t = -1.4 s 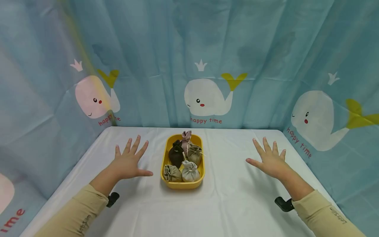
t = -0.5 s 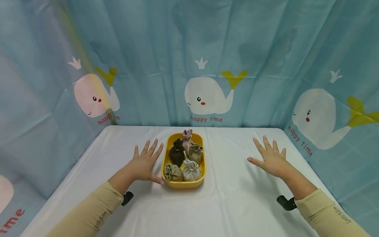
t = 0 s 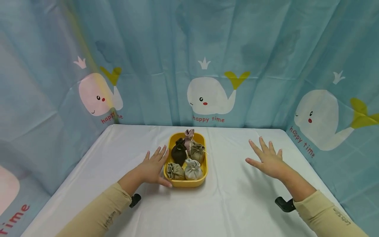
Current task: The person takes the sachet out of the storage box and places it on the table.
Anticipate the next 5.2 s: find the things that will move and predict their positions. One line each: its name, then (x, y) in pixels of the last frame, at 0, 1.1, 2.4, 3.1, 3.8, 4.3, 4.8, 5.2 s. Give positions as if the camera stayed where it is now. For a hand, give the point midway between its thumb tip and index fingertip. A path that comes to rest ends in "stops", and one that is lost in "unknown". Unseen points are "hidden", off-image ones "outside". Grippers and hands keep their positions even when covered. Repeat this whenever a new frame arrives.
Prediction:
right hand: (246, 151) (237, 147) (206, 144) (193, 156) (190, 161) (190, 165) (192, 170) (191, 169)

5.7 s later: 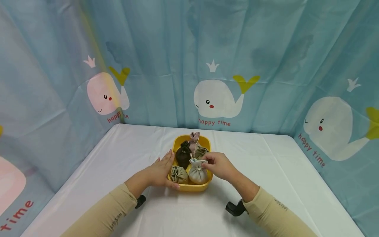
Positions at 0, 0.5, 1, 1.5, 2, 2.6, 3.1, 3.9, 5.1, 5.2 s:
white drawstring sachet: (198, 173) (199, 169) (204, 162) (212, 155) (223, 153) (235, 152) (238, 154) stops
right hand: (197, 167) (199, 162) (203, 154) (213, 147) (225, 143) (238, 143) (242, 147) (242, 148) (237, 141) (235, 141)

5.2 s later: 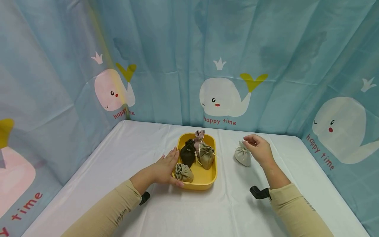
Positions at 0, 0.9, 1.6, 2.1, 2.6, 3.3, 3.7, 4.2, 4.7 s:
right hand: (241, 140) (205, 148) (184, 159) (177, 164) (175, 170) (176, 172) (178, 172) (179, 172) (180, 167)

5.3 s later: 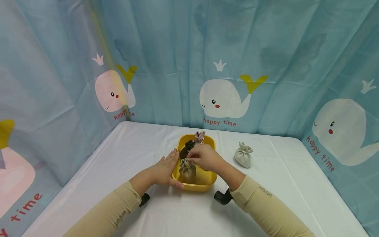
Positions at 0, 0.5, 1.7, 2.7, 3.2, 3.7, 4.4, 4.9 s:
khaki drawstring sachet: (188, 171) (191, 165) (205, 158) (226, 155) (233, 158) (236, 163) (235, 168) (233, 168)
right hand: (184, 161) (188, 155) (206, 145) (230, 144) (237, 147) (239, 153) (238, 157) (234, 157)

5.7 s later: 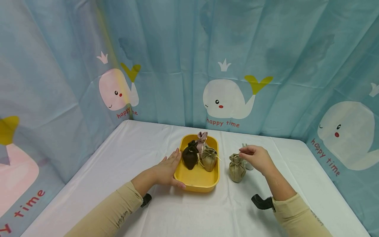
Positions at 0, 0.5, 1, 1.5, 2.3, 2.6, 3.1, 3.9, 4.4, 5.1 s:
khaki drawstring sachet: (208, 159) (208, 159) (208, 159) (208, 159) (208, 159) (208, 160) (209, 160) (212, 155) (218, 153) (233, 149)
right hand: (237, 153) (231, 149) (220, 148) (214, 149) (208, 154) (208, 155) (210, 152) (216, 146) (220, 143) (238, 137)

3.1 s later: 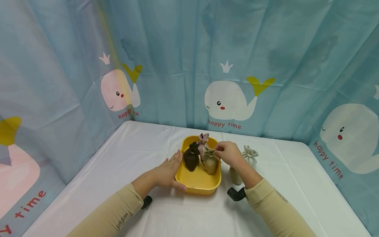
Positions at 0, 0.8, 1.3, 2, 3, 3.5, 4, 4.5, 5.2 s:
khaki drawstring sachet: (210, 162) (213, 157) (219, 155) (235, 151) (258, 151) (267, 153) (274, 154) (271, 157) (266, 159)
right hand: (211, 153) (217, 148) (222, 145) (240, 139) (266, 139) (276, 142) (282, 143) (280, 147) (272, 150)

